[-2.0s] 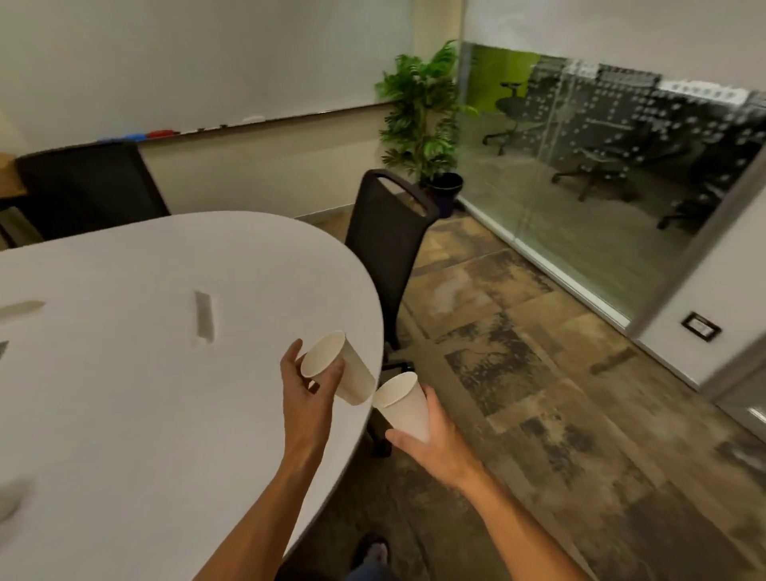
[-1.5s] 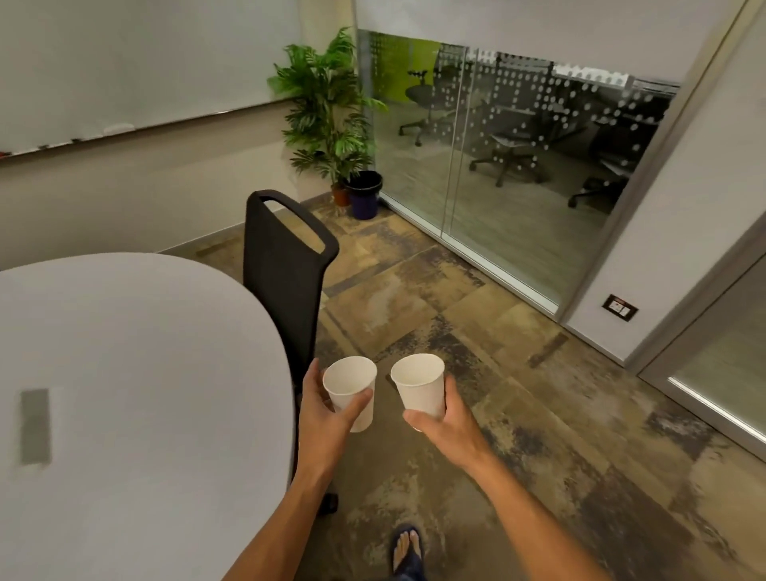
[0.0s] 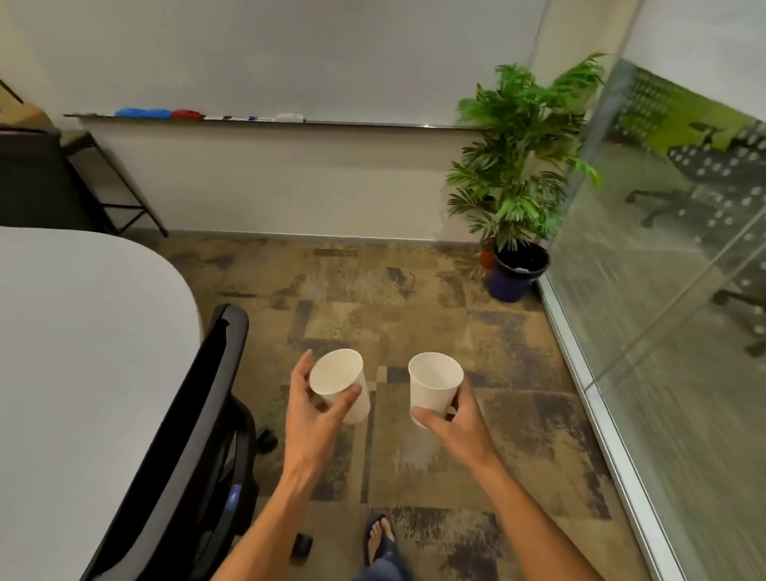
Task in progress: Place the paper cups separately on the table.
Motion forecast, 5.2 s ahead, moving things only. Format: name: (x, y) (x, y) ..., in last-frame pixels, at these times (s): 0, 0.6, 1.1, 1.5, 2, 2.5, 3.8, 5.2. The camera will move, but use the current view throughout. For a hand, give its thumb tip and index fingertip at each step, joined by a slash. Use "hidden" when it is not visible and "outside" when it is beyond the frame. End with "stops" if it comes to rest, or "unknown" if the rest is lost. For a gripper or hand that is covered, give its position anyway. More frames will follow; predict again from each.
white paper cup: (341, 383) (330, 269) (308, 226) (222, 234) (133, 244) (62, 259) outside outside
white paper cup: (433, 386) (377, 261) (348, 208) (265, 206) (175, 204) (89, 184) (4, 249) (58, 148)
left hand: (362, 388)/(316, 351) (347, 261)/(305, 250) (320, 212)/(274, 214) (229, 219)/(183, 227) (141, 230)/(96, 246) (72, 243)/(30, 265) outside (67, 191)/(33, 200)
right hand: (414, 412)/(440, 370) (370, 281)/(377, 252) (349, 224)/(341, 198) (267, 220)/(255, 198) (182, 215)/(164, 199) (101, 195)/(76, 180) (24, 253)/outside (72, 154)/(44, 146)

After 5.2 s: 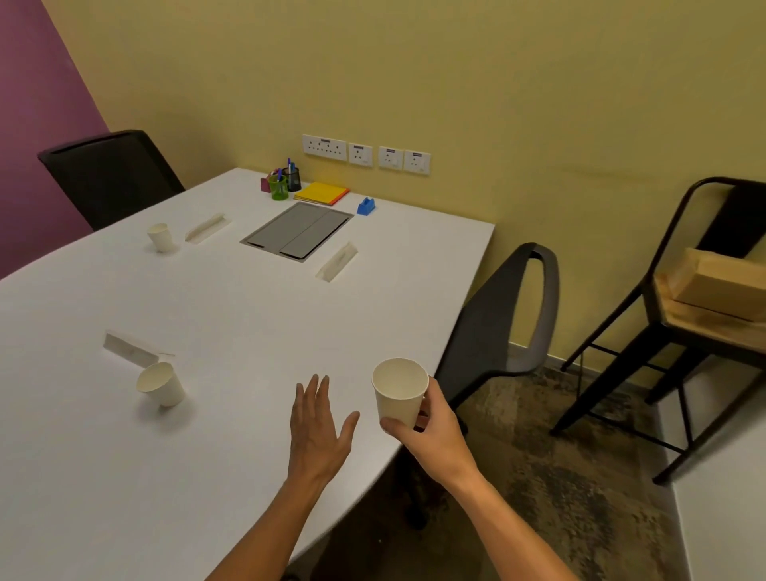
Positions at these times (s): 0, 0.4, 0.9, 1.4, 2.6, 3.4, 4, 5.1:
white paper cup: (400, 392) (518, 366) (640, 308) (656, 284) (512, 204) (439, 202) (391, 223) (362, 239)
left hand: (355, 412)/(323, 377) (476, 377)/(446, 327) (594, 313)/(579, 272) (629, 302)/(619, 267) (524, 217)/(490, 213) (435, 232)/(412, 237) (401, 259)/(383, 270) (400, 264)/(380, 269)
right hand: (378, 419)/(409, 370) (493, 392)/(531, 344) (616, 320)/(653, 293) (639, 294)/(660, 277) (516, 216)/(508, 200) (446, 212)/(435, 197) (397, 231)/(386, 218) (371, 248)/(360, 237)

